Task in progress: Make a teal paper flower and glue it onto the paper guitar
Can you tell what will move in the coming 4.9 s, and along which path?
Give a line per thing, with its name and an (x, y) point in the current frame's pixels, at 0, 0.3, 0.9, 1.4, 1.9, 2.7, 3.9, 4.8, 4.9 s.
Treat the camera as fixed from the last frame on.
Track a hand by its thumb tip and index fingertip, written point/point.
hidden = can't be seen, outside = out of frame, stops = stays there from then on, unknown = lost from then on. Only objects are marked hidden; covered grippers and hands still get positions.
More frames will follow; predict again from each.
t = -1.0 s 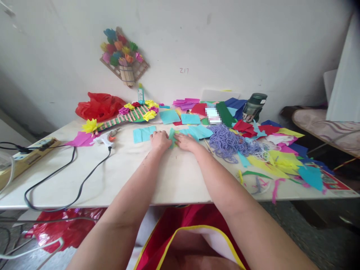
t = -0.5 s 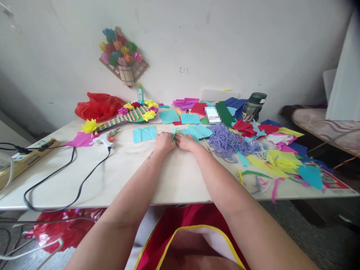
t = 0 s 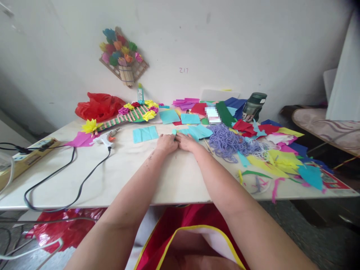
folded teal paper with yellow template: (175, 133) (175, 134) (175, 133) (174, 136) (175, 137) (174, 133) (167, 132) stops
teal paper strip: (197, 132) (197, 132) (197, 132) (197, 132) (197, 132) (190, 130) (182, 128) (179, 127) (179, 127)
left hand: (175, 142)/(175, 140) (176, 141)/(176, 142) (176, 139)/(175, 142) (175, 137)/(170, 137) (175, 136)/(173, 135) (174, 133)/(171, 133) (168, 130)/(166, 130) (166, 129)/(165, 128) (165, 129)/(164, 128)
right hand: (176, 142)/(171, 138) (178, 141)/(175, 135) (176, 140)/(172, 135) (175, 139)/(173, 134) (177, 140)/(174, 132) (200, 134)/(203, 132) (201, 132)/(201, 131) (200, 129)/(202, 123) (193, 124)/(196, 122)

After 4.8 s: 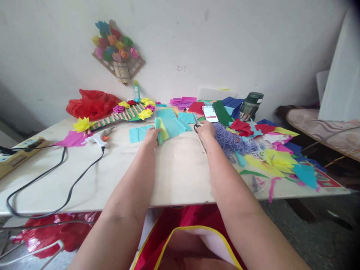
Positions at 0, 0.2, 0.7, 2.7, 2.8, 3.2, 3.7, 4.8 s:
black-handled scissors: (196, 125) (193, 123) (182, 132) (181, 138) stops
right hand: (198, 128)/(200, 123) (190, 123)/(194, 121) (174, 129)/(177, 133) (173, 136)/(177, 141) stops

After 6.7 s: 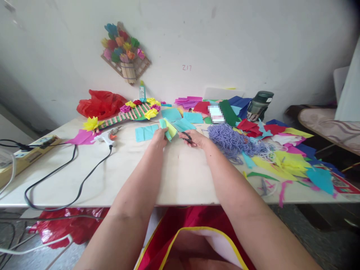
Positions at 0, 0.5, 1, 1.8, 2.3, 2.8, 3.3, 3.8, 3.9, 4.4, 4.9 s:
right hand: (177, 134)/(181, 138) (177, 135)/(182, 139) (177, 132)/(181, 138) (176, 134)/(182, 139) (175, 135)/(182, 132) (176, 135)/(176, 132) (177, 132)/(182, 138) (178, 131)/(183, 137) (178, 131)/(184, 137) (177, 132)/(182, 136) (178, 131)/(181, 135)

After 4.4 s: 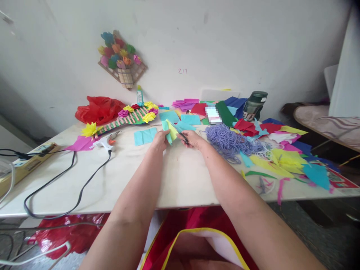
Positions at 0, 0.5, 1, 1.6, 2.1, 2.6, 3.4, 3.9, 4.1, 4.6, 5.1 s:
left hand: (171, 130)/(170, 128) (171, 130)/(171, 128) (174, 131)/(174, 128) (174, 130)/(174, 128) (174, 130)/(174, 128) (176, 131)/(176, 128) (176, 131)/(176, 129) (176, 131)/(176, 129) (175, 131)/(176, 129) (176, 131)/(176, 129) (178, 132)/(178, 130)
right hand: (175, 135)/(180, 139) (176, 134)/(179, 137) (177, 132)/(182, 138) (176, 133)/(182, 138) (177, 133)/(182, 138) (177, 132)/(183, 137) (177, 131)/(182, 136) (176, 131)/(181, 136) (176, 131)/(180, 135) (179, 129)/(181, 132) (180, 128)/(182, 126)

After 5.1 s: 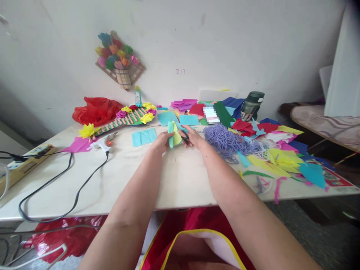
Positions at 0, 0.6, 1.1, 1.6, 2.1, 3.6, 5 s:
teal paper strip: (183, 129) (183, 131) (183, 131) (183, 133) (182, 133) (183, 138) (183, 135)

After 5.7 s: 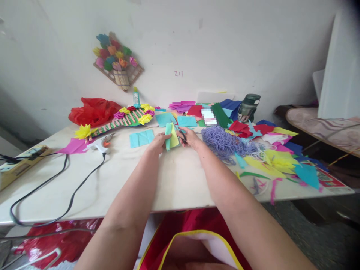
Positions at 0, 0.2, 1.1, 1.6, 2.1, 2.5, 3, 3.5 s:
folded teal paper with yellow template: (172, 136) (172, 136) (168, 136) (162, 134) (154, 129) (157, 131) (159, 133) (162, 134)
teal paper strip: (180, 135) (180, 134) (178, 133) (179, 132) (179, 137) (178, 136) (186, 130) (189, 133)
black-handled scissors: (181, 133) (181, 134) (182, 129) (187, 126) (185, 136) (183, 138) (195, 139) (195, 139)
left hand: (173, 135)/(174, 133) (173, 135)/(175, 134) (170, 134)/(171, 132) (164, 133)/(163, 131) (157, 129)/(155, 129) (160, 129)/(158, 129) (161, 132)/(159, 133) (162, 133)/(161, 134)
right hand: (175, 131)/(176, 127) (176, 130)/(174, 131) (184, 122)/(177, 131) (184, 122)/(184, 127) (185, 139)/(189, 137) (185, 139)/(186, 136) (176, 140)/(178, 138) (168, 137)/(170, 133)

